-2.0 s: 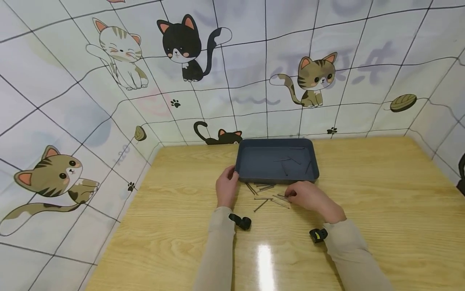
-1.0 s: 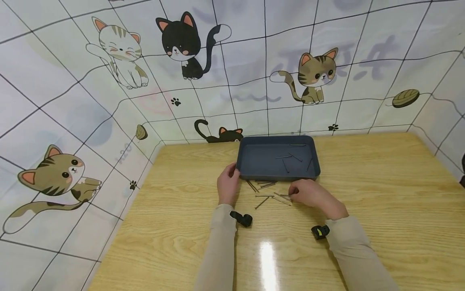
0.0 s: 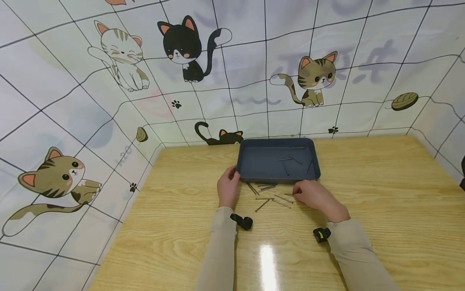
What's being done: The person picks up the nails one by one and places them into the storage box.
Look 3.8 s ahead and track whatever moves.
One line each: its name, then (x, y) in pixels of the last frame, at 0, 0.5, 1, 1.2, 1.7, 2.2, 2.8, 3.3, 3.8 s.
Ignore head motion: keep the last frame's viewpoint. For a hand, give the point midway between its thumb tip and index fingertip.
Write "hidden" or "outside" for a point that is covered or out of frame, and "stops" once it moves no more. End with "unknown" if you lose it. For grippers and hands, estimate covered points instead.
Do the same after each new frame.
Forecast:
thin metal nail: (289, 194) (286, 192) (287, 184) (289, 179) (295, 169) (299, 171) (301, 169) (296, 163) (288, 160)
right hand: (297, 196) (294, 194) (296, 185) (296, 181) (302, 172) (307, 172) (308, 170) (304, 163) (295, 160)

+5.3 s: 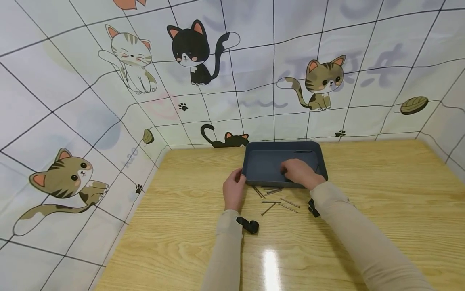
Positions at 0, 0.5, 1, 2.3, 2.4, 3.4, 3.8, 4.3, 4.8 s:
right hand: (287, 173) (288, 172) (289, 171) (294, 178) (293, 182) (287, 196) (287, 202) (289, 201) (293, 204)

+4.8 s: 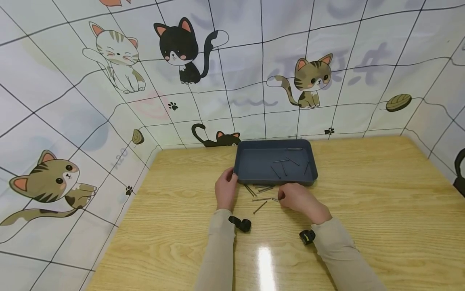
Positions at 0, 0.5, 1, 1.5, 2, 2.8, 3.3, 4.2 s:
thin metal nail: (276, 199) (277, 197) (278, 196) (282, 190) (284, 185) (287, 173) (287, 167) (287, 166)
right hand: (284, 202) (284, 201) (284, 196) (286, 191) (287, 185) (290, 172) (289, 165) (289, 161)

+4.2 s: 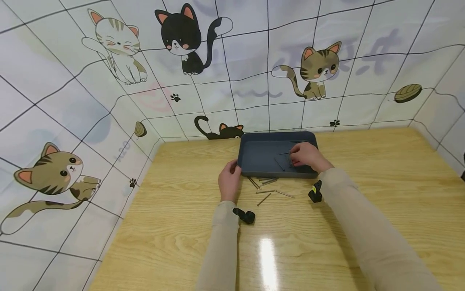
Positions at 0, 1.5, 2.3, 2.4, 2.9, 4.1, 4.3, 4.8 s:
right hand: (293, 154) (297, 161) (301, 152) (301, 152) (296, 158) (290, 185) (290, 187) (287, 191)

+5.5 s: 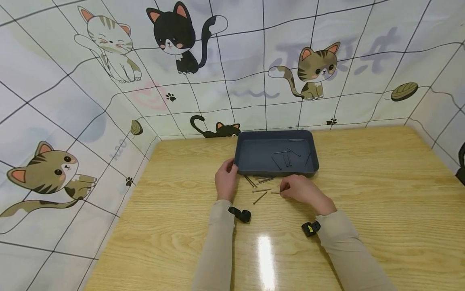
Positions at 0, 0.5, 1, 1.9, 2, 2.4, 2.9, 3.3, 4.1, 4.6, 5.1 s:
thin metal nail: (277, 193) (277, 193) (276, 193) (276, 193) (276, 193) (276, 190) (275, 186) (278, 179) (280, 169) (284, 160) (289, 157)
right hand: (284, 194) (285, 194) (281, 193) (283, 195) (284, 196) (283, 193) (279, 186) (280, 180) (281, 166) (285, 155) (293, 153)

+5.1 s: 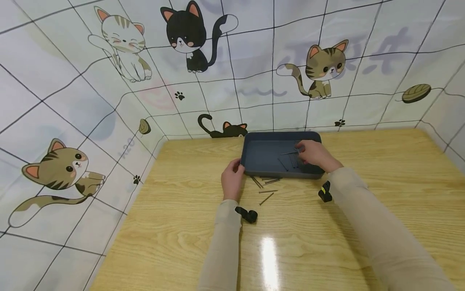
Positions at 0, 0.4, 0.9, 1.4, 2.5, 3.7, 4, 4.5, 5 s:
right hand: (301, 152) (303, 153) (304, 155) (304, 156) (305, 157) (297, 158) (298, 159) (298, 162) (292, 170)

